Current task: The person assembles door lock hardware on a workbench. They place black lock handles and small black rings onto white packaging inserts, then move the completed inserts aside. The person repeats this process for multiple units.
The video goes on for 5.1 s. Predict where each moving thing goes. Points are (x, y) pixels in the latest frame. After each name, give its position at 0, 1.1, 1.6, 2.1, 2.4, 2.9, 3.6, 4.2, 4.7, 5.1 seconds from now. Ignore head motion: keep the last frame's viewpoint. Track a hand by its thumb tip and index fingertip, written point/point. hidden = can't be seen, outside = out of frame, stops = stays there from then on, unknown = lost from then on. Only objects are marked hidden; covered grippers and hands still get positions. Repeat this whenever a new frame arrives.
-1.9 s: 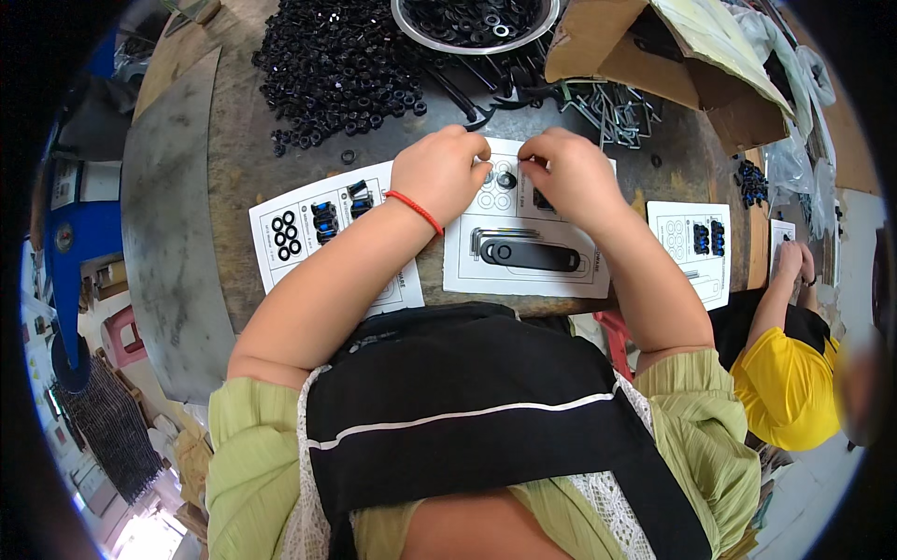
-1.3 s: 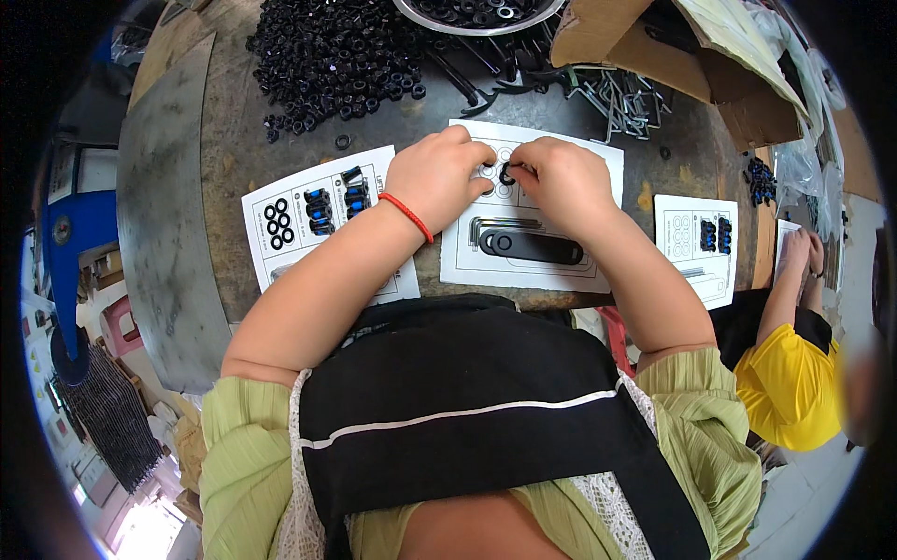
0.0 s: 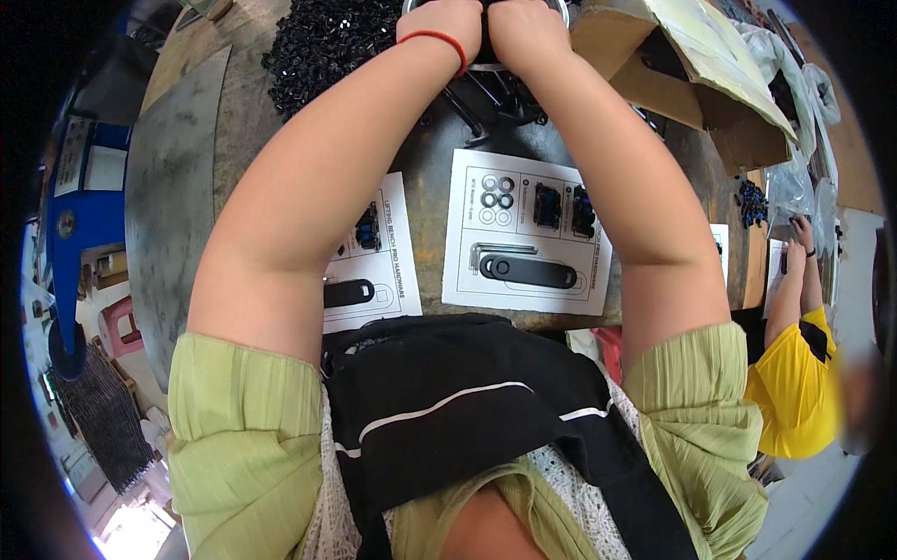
white hardware insert card: (367, 255) (367, 255) (367, 255) (293, 338) (282, 348) (207, 354) (191, 343) (123, 242) stops
white hardware insert card: (528, 232) (528, 232) (528, 232) (528, 232) (528, 232) (528, 232) (528, 232) (528, 232) (528, 232) (421, 147)
left hand: (472, 15)/(467, 23) (485, 219)/(471, 207) (250, 279)/(225, 264) (251, 317)/(255, 294) (239, 338)/(256, 310) (197, 385)/(201, 357) (202, 402)/(201, 385) (171, 338)/(161, 320) (270, 173)/(290, 145) (266, 160)/(308, 138)
right hand: (501, 28)/(506, 30) (518, 222)/(526, 222) (451, 297)/(443, 257) (407, 339)/(397, 279) (402, 336)/(388, 292) (279, 314)/(259, 291) (189, 303)/(179, 287) (180, 207)/(172, 172) (457, 145)/(490, 117) (447, 158)/(474, 136)

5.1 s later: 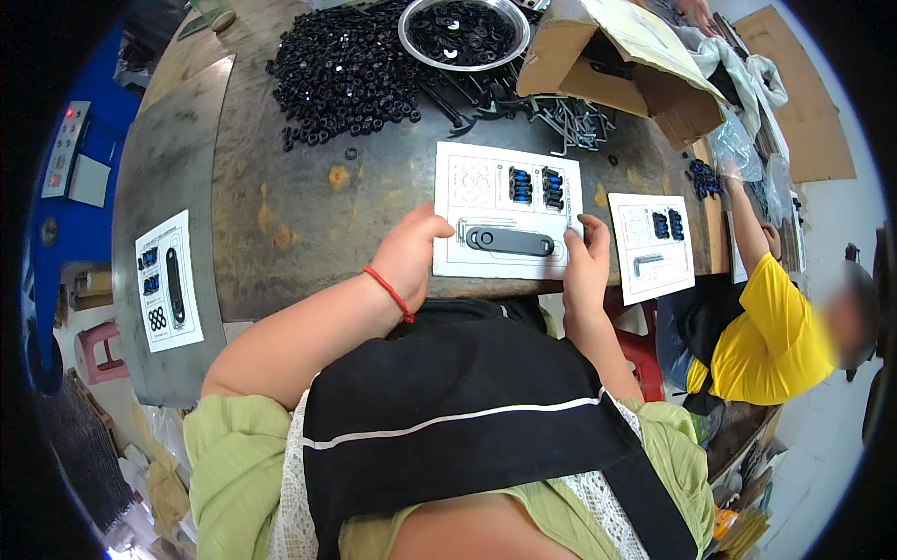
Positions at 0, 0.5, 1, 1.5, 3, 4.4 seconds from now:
white hardware insert card: (168, 280) (168, 280) (168, 280) (168, 280) (195, 298) (181, 198)
white hardware insert card: (507, 211) (432, 225) (309, 270) (294, 271) (288, 254) (266, 156)
left hand: (452, 227)/(462, 206) (335, 293)/(353, 262) (293, 378)/(299, 344) (296, 372)/(300, 338) (233, 350)/(189, 361) (202, 249)/(163, 263)
right hand: (567, 233)/(579, 216) (507, 226)/(508, 196) (331, 202)/(314, 180) (286, 206)/(277, 188) (356, 292)/(335, 232) (300, 184)/(305, 139)

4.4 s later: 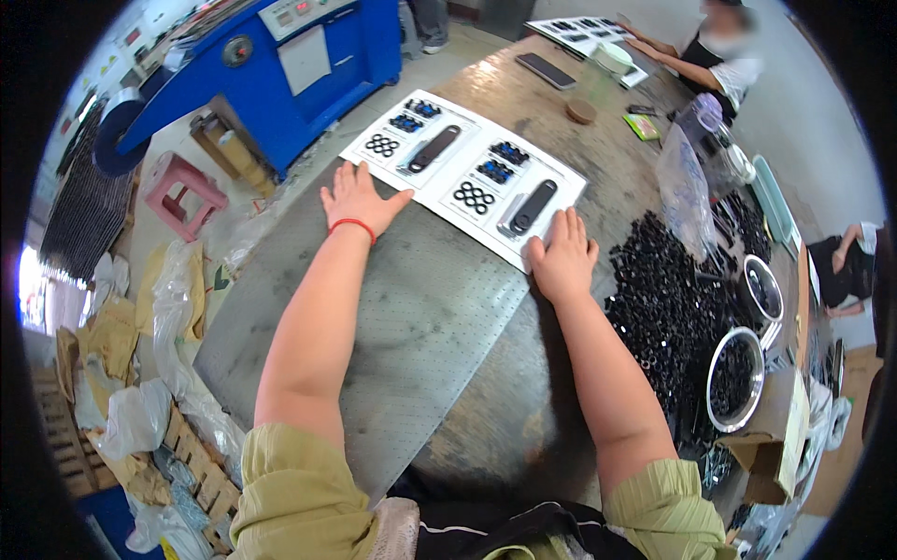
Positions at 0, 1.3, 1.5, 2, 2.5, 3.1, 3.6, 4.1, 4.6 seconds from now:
white hardware insert card: (413, 140) (409, 113) stops
white hardware insert card: (505, 189) (495, 156) stops
white hardware insert card: (700, 508) (700, 508) (693, 524) (677, 512) (649, 489) (615, 457) (596, 463) stops
left hand: (407, 195)/(358, 164) (643, 314)/(675, 266) (688, 454)/(732, 436) (680, 495)/(721, 473) (627, 528)/(669, 497) (579, 497)/(602, 453) (569, 481)/(575, 464) (581, 438)/(586, 430) (585, 437)/(588, 432)
right hand: (536, 241)/(564, 212) (745, 475)/(755, 465) (730, 534)/(735, 534) (710, 544)/(715, 542) (685, 533)/(694, 528) (639, 517)/(656, 505) (642, 507)/(654, 498) (718, 459)/(717, 464) (766, 388)/(780, 379)

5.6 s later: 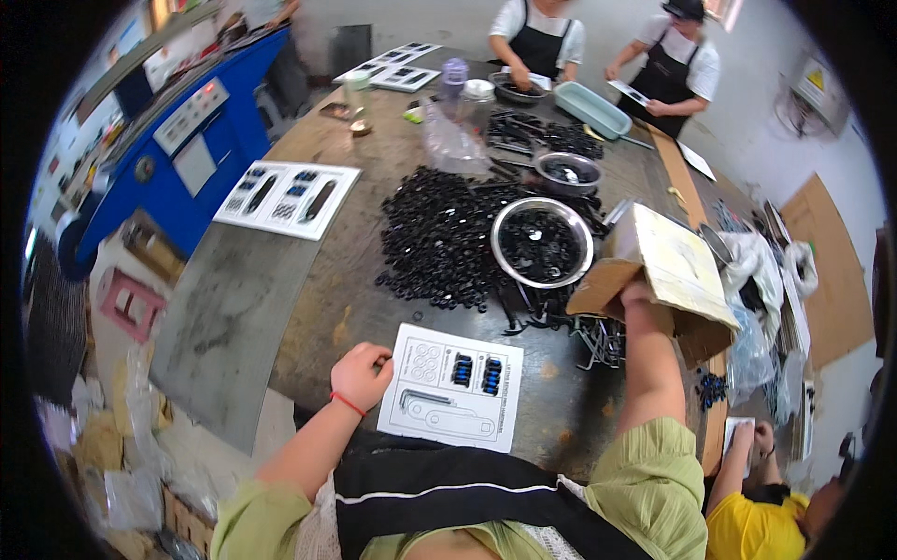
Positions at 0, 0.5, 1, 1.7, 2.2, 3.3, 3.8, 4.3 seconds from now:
black flat handle plate: hidden hidden (457, 398) (437, 378) (433, 390) (418, 371) (419, 369) (443, 404)
black flat handle plate: hidden (651, 345) (470, 367) (480, 376) (480, 381) (434, 386) (433, 382) (461, 408)
left hand: (390, 363)/(388, 359) (389, 365)/(390, 354) (451, 399)/(455, 382) (433, 390)/(445, 395) (435, 403)/(446, 386) (421, 379)/(436, 379) (419, 382)/(435, 370) (387, 380)/(388, 367)

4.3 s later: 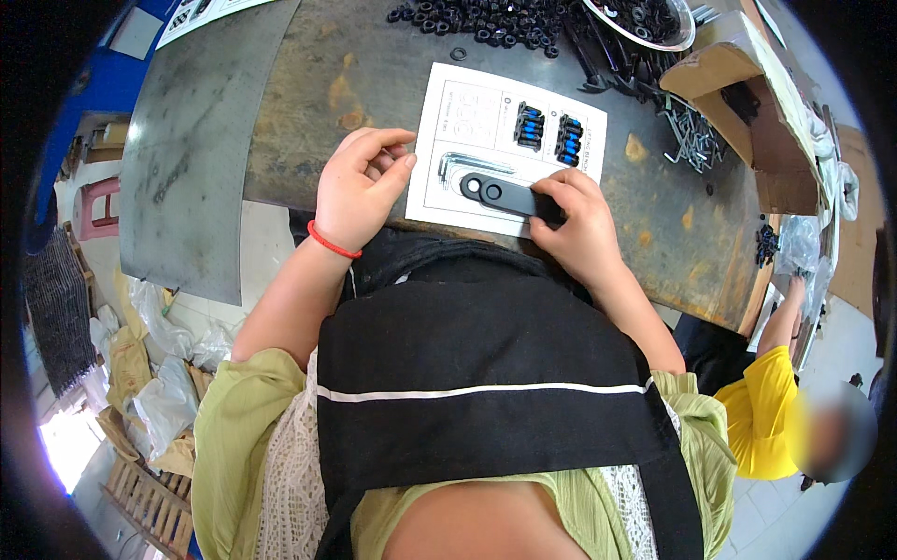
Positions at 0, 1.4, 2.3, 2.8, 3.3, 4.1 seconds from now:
small black ring washer: hidden hidden (476, 115) (487, 108) (492, 101) (492, 101)
left hand: (408, 161)/(408, 140) (399, 152)/(400, 138) (449, 113)/(448, 101) (460, 111)/(459, 104) (449, 84)/(447, 71) (472, 69)/(471, 57)
right hand: (537, 220)/(538, 191) (622, 3)/(625, 3) (486, 124)/(489, 118) (489, 116)/(493, 114) (601, 11)/(603, 5) (497, 56)/(493, 49)

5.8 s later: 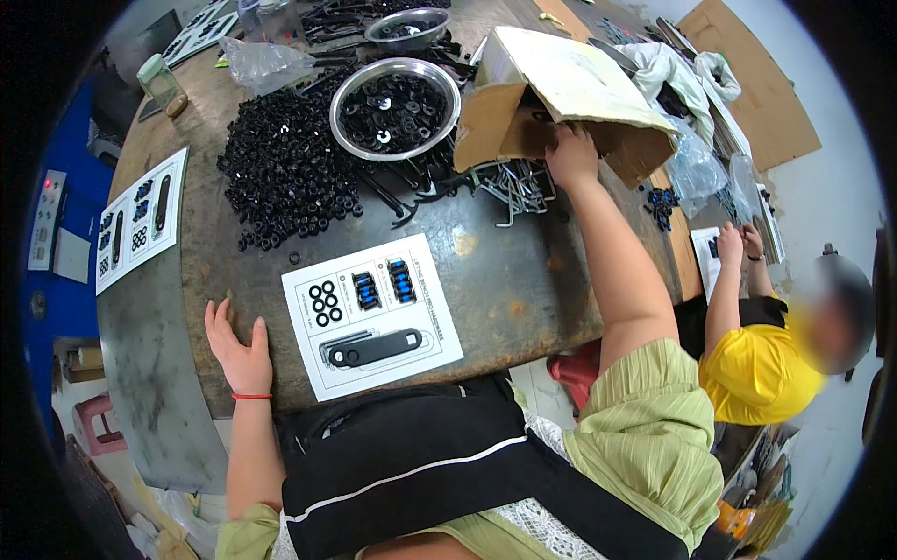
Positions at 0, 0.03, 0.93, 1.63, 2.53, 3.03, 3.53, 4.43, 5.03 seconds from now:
left hand: (257, 323)/(227, 301) (255, 322)/(225, 301) (259, 328)/(229, 308) (272, 318)/(250, 298) (258, 328)/(236, 307) (261, 315)/(243, 293) (261, 318)/(243, 297) stops
right hand: (546, 147)/(558, 130) (545, 137)/(556, 121) (528, 127)/(534, 110) (541, 131)/(549, 130) outside (596, 174)/(581, 190) (512, 104)/(507, 81) unknown

